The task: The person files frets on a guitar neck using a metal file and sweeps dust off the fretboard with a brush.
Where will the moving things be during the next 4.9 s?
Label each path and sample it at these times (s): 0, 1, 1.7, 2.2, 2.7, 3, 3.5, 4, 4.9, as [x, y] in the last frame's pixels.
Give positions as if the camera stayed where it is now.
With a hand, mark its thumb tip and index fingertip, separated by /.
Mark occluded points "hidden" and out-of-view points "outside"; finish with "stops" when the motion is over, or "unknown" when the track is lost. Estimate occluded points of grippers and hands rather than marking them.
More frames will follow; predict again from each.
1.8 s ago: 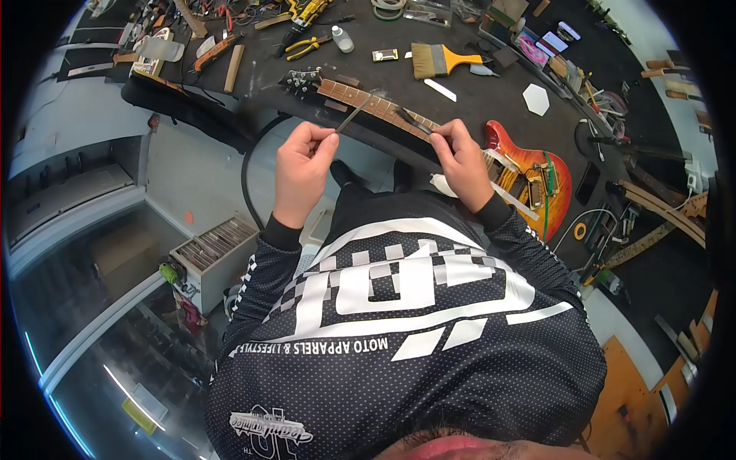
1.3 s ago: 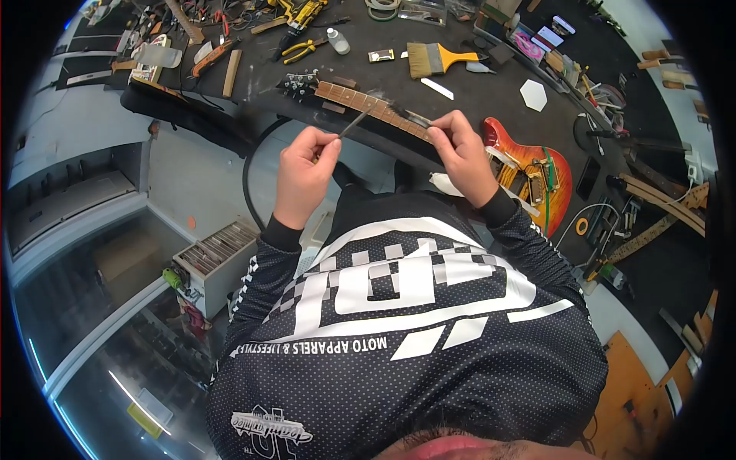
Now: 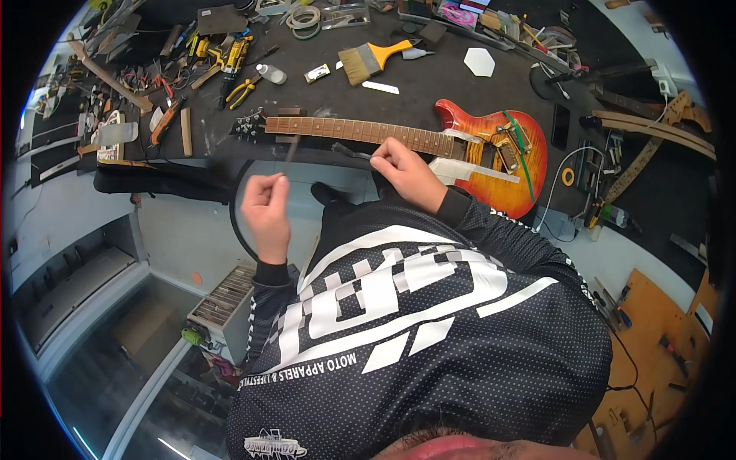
thin metal fret file: [287, 159] [314, 165] [276, 153] [267, 159] [313, 168] hidden hidden hidden hidden
small black wire brush: [359, 155] [324, 166] [351, 122] [385, 94] stops
left hand: [281, 178]/[283, 181] [298, 183]/[294, 188] [274, 176]/[277, 177] [277, 178]/[282, 177] [311, 184]/[320, 191] [79, 250]/[86, 242] [98, 374]/[99, 375] [103, 384]/[103, 386] [79, 401]/[77, 410]
right hand: [373, 160]/[377, 161] [342, 171]/[347, 169] [372, 126]/[370, 120] [402, 97]/[398, 87] [358, 170]/[359, 175] [288, 322]/[278, 317] unknown

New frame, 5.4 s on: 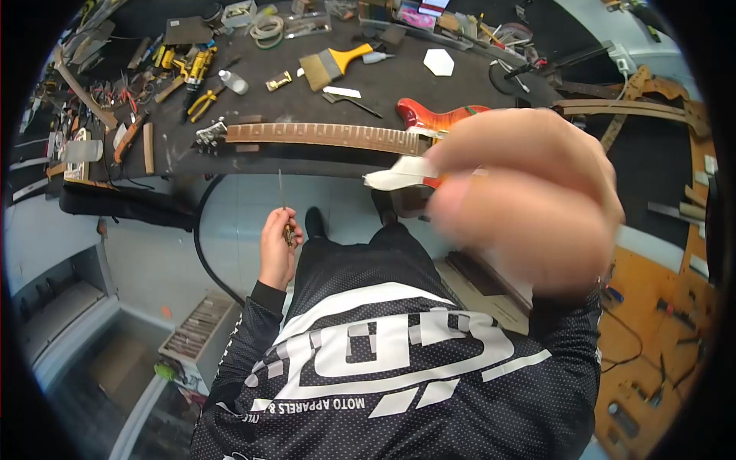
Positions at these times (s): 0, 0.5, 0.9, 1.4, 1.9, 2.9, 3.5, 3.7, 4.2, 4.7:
thin metal fret file: [283, 200] [340, 191] [360, 164] [344, 155] [362, 146] [367, 161] [370, 140] [367, 163] [369, 150] [370, 141]
left hand: [283, 209]/[292, 212] [347, 202]/[353, 201] [365, 187]/[363, 188] [348, 172]/[339, 160] [360, 169]/[358, 156] [362, 184]/[364, 171] [367, 167]/[369, 153] [363, 187]/[365, 170] [365, 176]/[367, 161] [367, 169]/[367, 150]
right hand: [462, 174]/[440, 189] [551, 225]/[558, 212] [421, 160]/[422, 161] [388, 156]/[373, 134] [393, 159]/[381, 148] [391, 160]/[376, 148] stops

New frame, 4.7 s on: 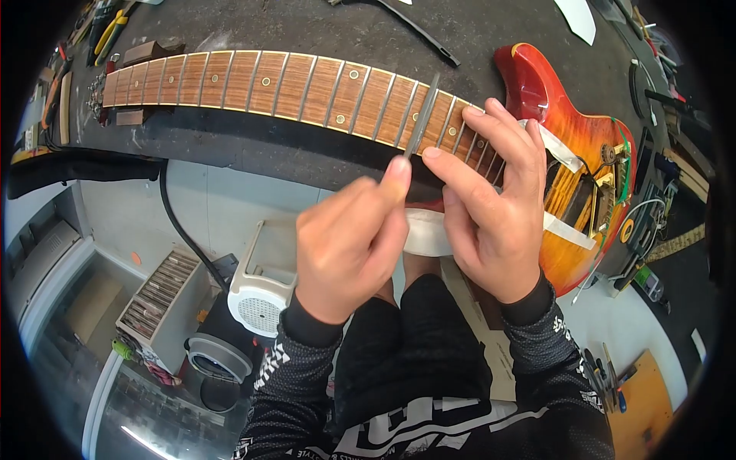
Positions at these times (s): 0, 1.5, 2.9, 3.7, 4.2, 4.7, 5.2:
thin metal fret file: [420, 127] [390, 196] [389, 201] [424, 112] [403, 170] [409, 154] [427, 104]
left hand: [391, 201]/[407, 158] [366, 247]/[377, 231] [363, 250]/[373, 235] [392, 197]/[410, 153] [379, 232]/[394, 195] [379, 232]/[397, 188] [398, 191]/[416, 134]

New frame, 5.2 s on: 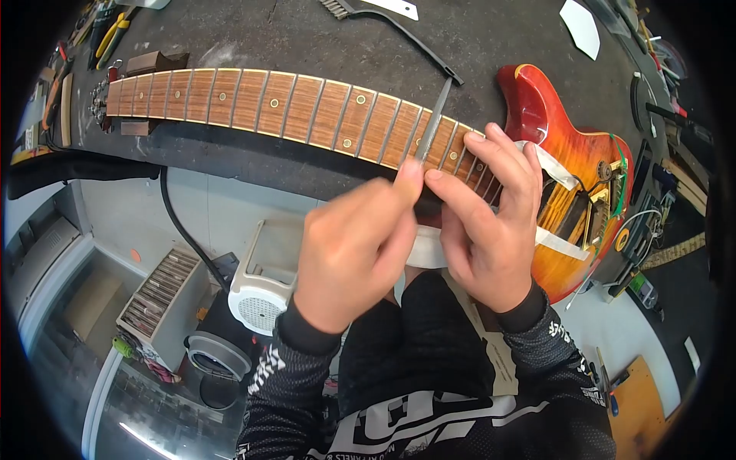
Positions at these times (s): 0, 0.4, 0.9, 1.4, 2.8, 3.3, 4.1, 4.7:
thin metal fret file: [430, 129] [422, 151] [416, 164] [425, 138] [421, 153] [407, 188] [430, 132] [395, 210]
left hand: [399, 210]/[419, 160] [388, 231]/[406, 189] [392, 231]/[409, 196] [394, 217]/[412, 169] [387, 230]/[406, 190] [383, 248]/[399, 214] [399, 210]/[419, 164] [371, 261]/[382, 244]

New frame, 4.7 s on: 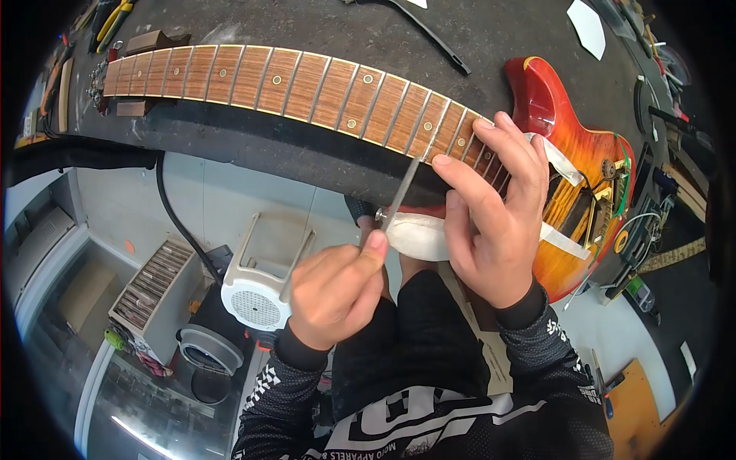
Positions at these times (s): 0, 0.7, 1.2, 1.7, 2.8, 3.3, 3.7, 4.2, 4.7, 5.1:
thin metal fret file: [398, 199] [425, 144] [421, 154] [314, 250] [246, 257] [224, 323] [237, 426] outside [243, 308] [307, 306]
wide yellow-handled paintbrush: hidden hidden hidden hidden [560, 112] outside outside hidden [578, 76] [580, 22]
left hand: [370, 251]/[384, 233] [384, 222]/[408, 181] [385, 228]/[405, 190] [311, 288]/[299, 274] [263, 299]/[241, 270] [250, 368]/[230, 335] [255, 436]/[239, 426] outside [226, 327]/[246, 330] [266, 335]/[299, 328]
right hand: [466, 197]/[436, 162] [467, 198]/[438, 160] [467, 197]/[437, 161] [494, 96]/[483, 63] [661, 166]/[657, 83] outside unknown

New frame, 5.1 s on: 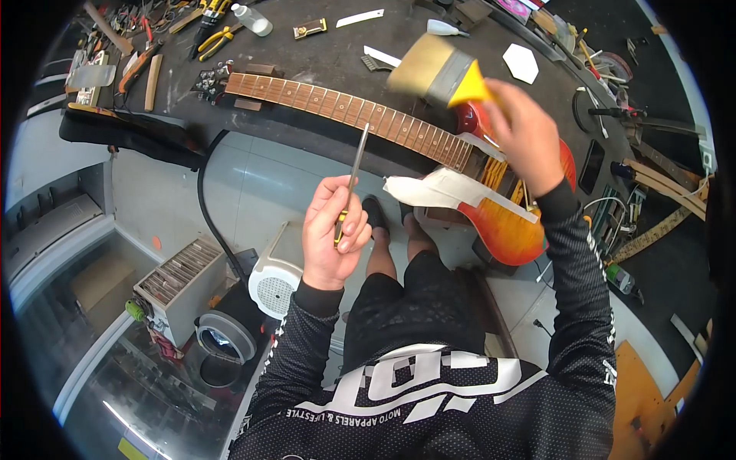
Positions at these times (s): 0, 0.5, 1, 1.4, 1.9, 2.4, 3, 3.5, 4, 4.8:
thin metal fret file: [355, 170] [394, 156] [407, 155] [403, 160] [402, 163] [400, 141] [403, 162] [409, 142] [404, 159] [408, 145]
wide yellow-handled paintbrush: [451, 76] [431, 76] stops
left hand: [335, 188]/[351, 177] [384, 187]/[382, 170] [392, 185]/[398, 163] [388, 190]/[395, 172] [385, 197]/[395, 173] [386, 177]/[397, 151] [384, 196]/[396, 169] [391, 181]/[402, 155] [387, 192]/[396, 167] [392, 179]/[402, 156]
right hand: [488, 104]/[490, 85] [465, 80]/[461, 62] [438, 161]/[424, 142] [434, 168]/[412, 146] [436, 168]/[410, 147] stops

